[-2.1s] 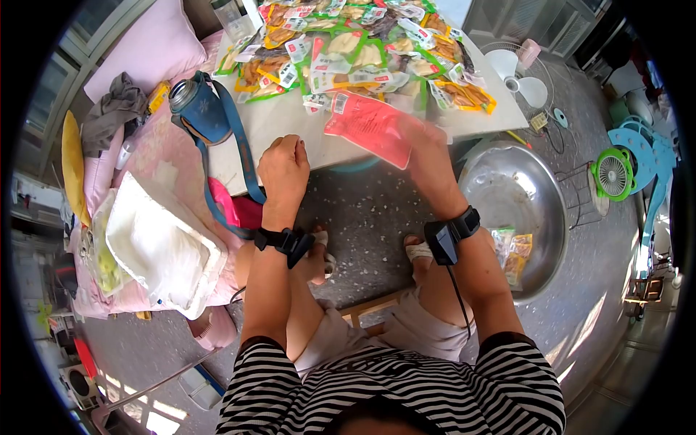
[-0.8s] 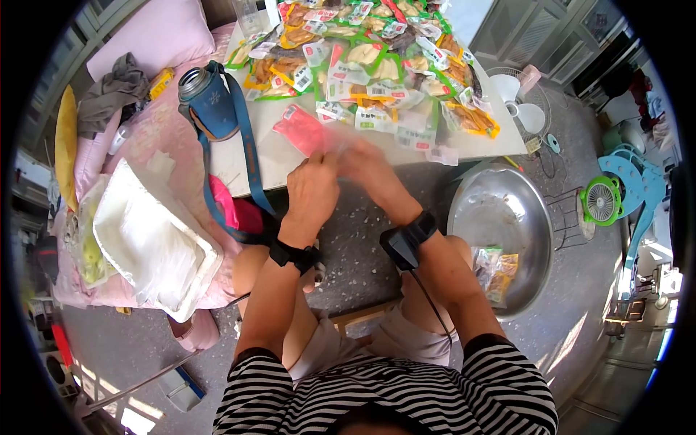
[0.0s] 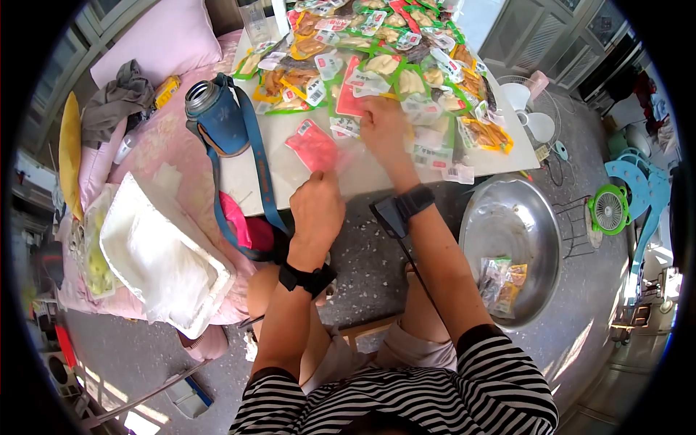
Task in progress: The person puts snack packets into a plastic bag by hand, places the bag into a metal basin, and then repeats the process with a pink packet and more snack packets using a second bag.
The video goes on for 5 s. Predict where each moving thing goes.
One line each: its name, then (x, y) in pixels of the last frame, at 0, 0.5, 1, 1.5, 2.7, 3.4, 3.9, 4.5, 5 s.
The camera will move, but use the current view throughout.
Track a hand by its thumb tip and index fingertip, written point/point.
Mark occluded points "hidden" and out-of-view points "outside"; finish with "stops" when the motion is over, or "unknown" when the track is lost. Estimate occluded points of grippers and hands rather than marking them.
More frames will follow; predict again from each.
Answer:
pink snack packet: (351, 89) (352, 65) (360, 134) (405, 149) (302, 172) (297, 161) (293, 168) stops
right hand: (364, 119)/(361, 107) (350, 117)/(348, 89) (386, 134)/(395, 123) (438, 150)/(430, 148) (348, 209)/(344, 196) (332, 219)/(325, 203) (421, 175)/(420, 170) (459, 103)/(461, 86) (396, 29)/(406, 36)

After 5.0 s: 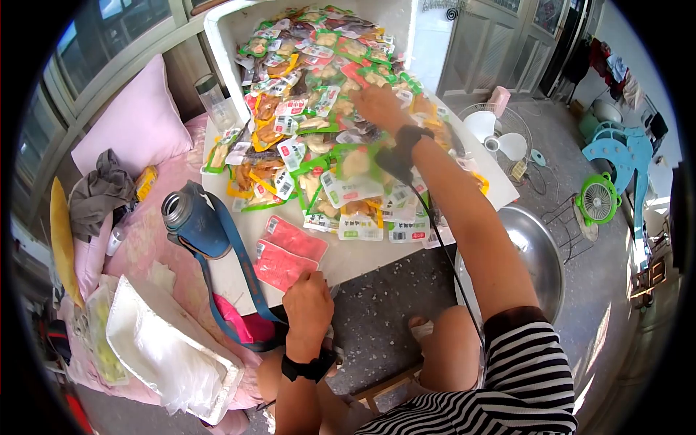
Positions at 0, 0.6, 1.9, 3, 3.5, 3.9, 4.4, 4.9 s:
pink snack packet: (357, 76) (351, 64) (363, 280) (308, 267) (278, 265) (263, 267) (263, 267) hidden
clear plastic bag: (290, 256) (289, 256) (287, 258) (282, 266) (278, 264) (270, 269) (277, 264) (299, 268)
left hand: (322, 284)/(320, 281) (321, 284)/(320, 287) (305, 277)/(302, 276) (313, 284)/(314, 276) (303, 283)/(303, 277) (294, 285)/(294, 278) (324, 306)/(306, 277) (317, 293)/(322, 285)
right hand: (350, 98)/(362, 102) (351, 88)/(359, 83) (390, 284)/(387, 276) (330, 293)/(326, 292) (318, 296)/(309, 288) (319, 292)/(311, 286) (317, 251)/(313, 246) (341, 263)/(332, 280)

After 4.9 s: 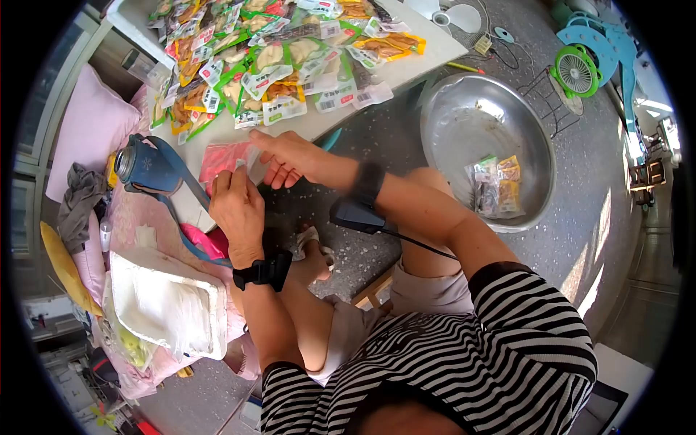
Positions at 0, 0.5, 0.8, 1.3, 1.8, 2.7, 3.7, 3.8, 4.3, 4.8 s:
clear plastic bag: (229, 163) (289, 174) (468, 160) (465, 177) stops
clear plastic bag: hidden hidden hidden hidden hidden hidden (273, 207) (282, 196) (257, 142) (230, 154)
left hand: (242, 177)/(244, 167) (206, 188)/(218, 179) (245, 176)/(251, 172) (267, 168)/(269, 172) (266, 167)/(263, 182) (178, 326)/(181, 325) (241, 243)/(242, 225) (250, 232)/(252, 213) (264, 138)/(260, 144) (261, 160)/(262, 161)
right hand: (255, 139)/(263, 165) (310, 155)/(319, 160) (508, 148)/(494, 149) (490, 214)/(491, 214) (501, 121)/(482, 112) (297, 167)/(294, 169) (322, 85)/(293, 139) (311, 108)/(297, 131) (273, 137)/(263, 143) (264, 134)/(267, 144)

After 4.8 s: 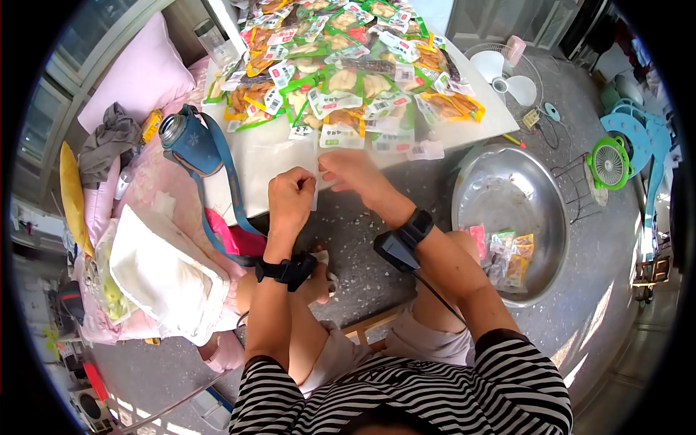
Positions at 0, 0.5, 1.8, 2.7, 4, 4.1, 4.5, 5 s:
green snack packet: (381, 98) (381, 98) (358, 147) (324, 168) (273, 157) stops
green snack packet: hidden hidden (373, 94) (373, 94) (378, 98) (388, 102) (373, 149) (323, 162)
left hand: (310, 179)/(310, 180) (281, 161)/(280, 173) (303, 182)/(301, 184) (313, 184)/(311, 182) (302, 185)/(299, 183) (302, 183)/(301, 176) (298, 180)/(297, 178) (302, 181)/(300, 174)
right hand: (323, 157)/(320, 166) (322, 156)/(321, 164) (392, 141)/(380, 139) (346, 162)/(338, 165) (385, 110)/(386, 122) (400, 117)/(403, 132) (415, 145)/(401, 136) (341, 173)/(329, 161)

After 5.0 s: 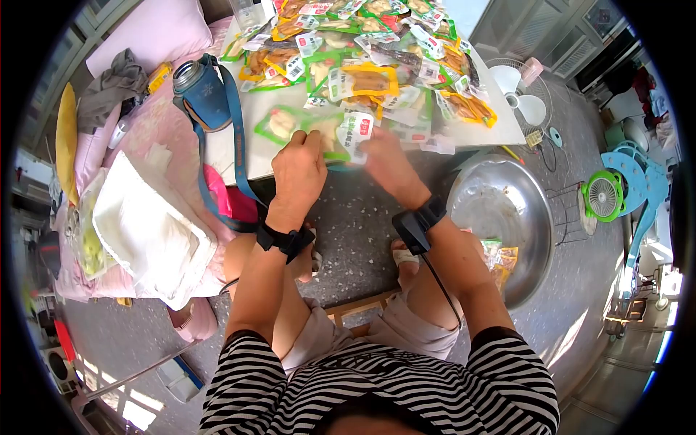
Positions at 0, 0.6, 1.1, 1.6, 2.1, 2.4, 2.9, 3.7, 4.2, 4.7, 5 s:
green snack packet: (338, 135) (270, 139) (265, 136) stops
green snack packet: (411, 114) (411, 114) (410, 117) (435, 115) (424, 136) (359, 157) (336, 161) (341, 147) (345, 138) (341, 144) (335, 157)
left hand: (317, 148)/(316, 141) (317, 148)/(320, 142) (311, 148)/(313, 143) (310, 147)/(312, 145) (311, 147)/(312, 144) (307, 144)/(309, 140) (315, 151)/(312, 154) (294, 141)/(293, 140) (301, 139)/(296, 143) (301, 139)/(298, 140) (310, 146)/(309, 144)
right hand: (357, 148)/(346, 134) (300, 154)/(298, 155) (414, 116)/(418, 129) (445, 114)/(450, 120) (460, 122)/(457, 126) (388, 132)/(384, 134) (349, 165)/(345, 163) (362, 153)/(355, 151) (371, 150)/(364, 140) (357, 156)/(350, 152) (348, 164)/(341, 161)

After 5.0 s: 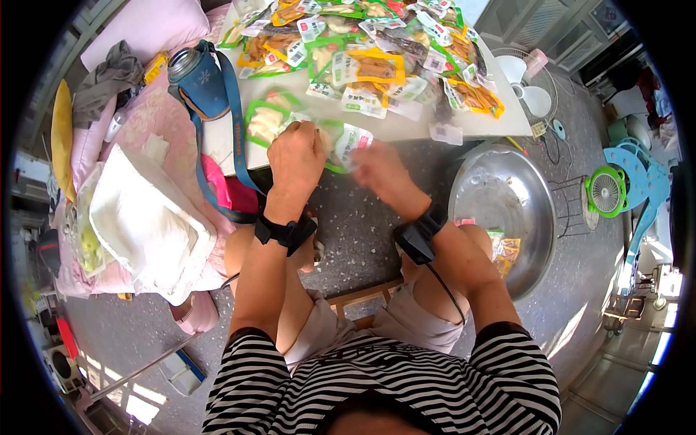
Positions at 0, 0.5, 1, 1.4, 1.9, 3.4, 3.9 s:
clear plastic bag: (283, 121) (284, 122) (272, 120) (277, 122) (299, 119) (497, 258) (497, 258)
green snack packet: (339, 146) (308, 131) (279, 125) (279, 125) (298, 118) hidden hidden
left hand: (314, 134)/(312, 132) (319, 142)/(315, 145) (304, 139)/(301, 142) (324, 164)/(308, 155) (316, 152)/(312, 144) (371, 152)/(362, 157) (234, 168)/(231, 163)
right hand: (353, 152)/(346, 149) (338, 134)/(338, 145) (314, 131)/(315, 145) (337, 117)/(350, 129) (337, 108)/(337, 139) (484, 291)/(480, 292) (512, 211)/(492, 188)

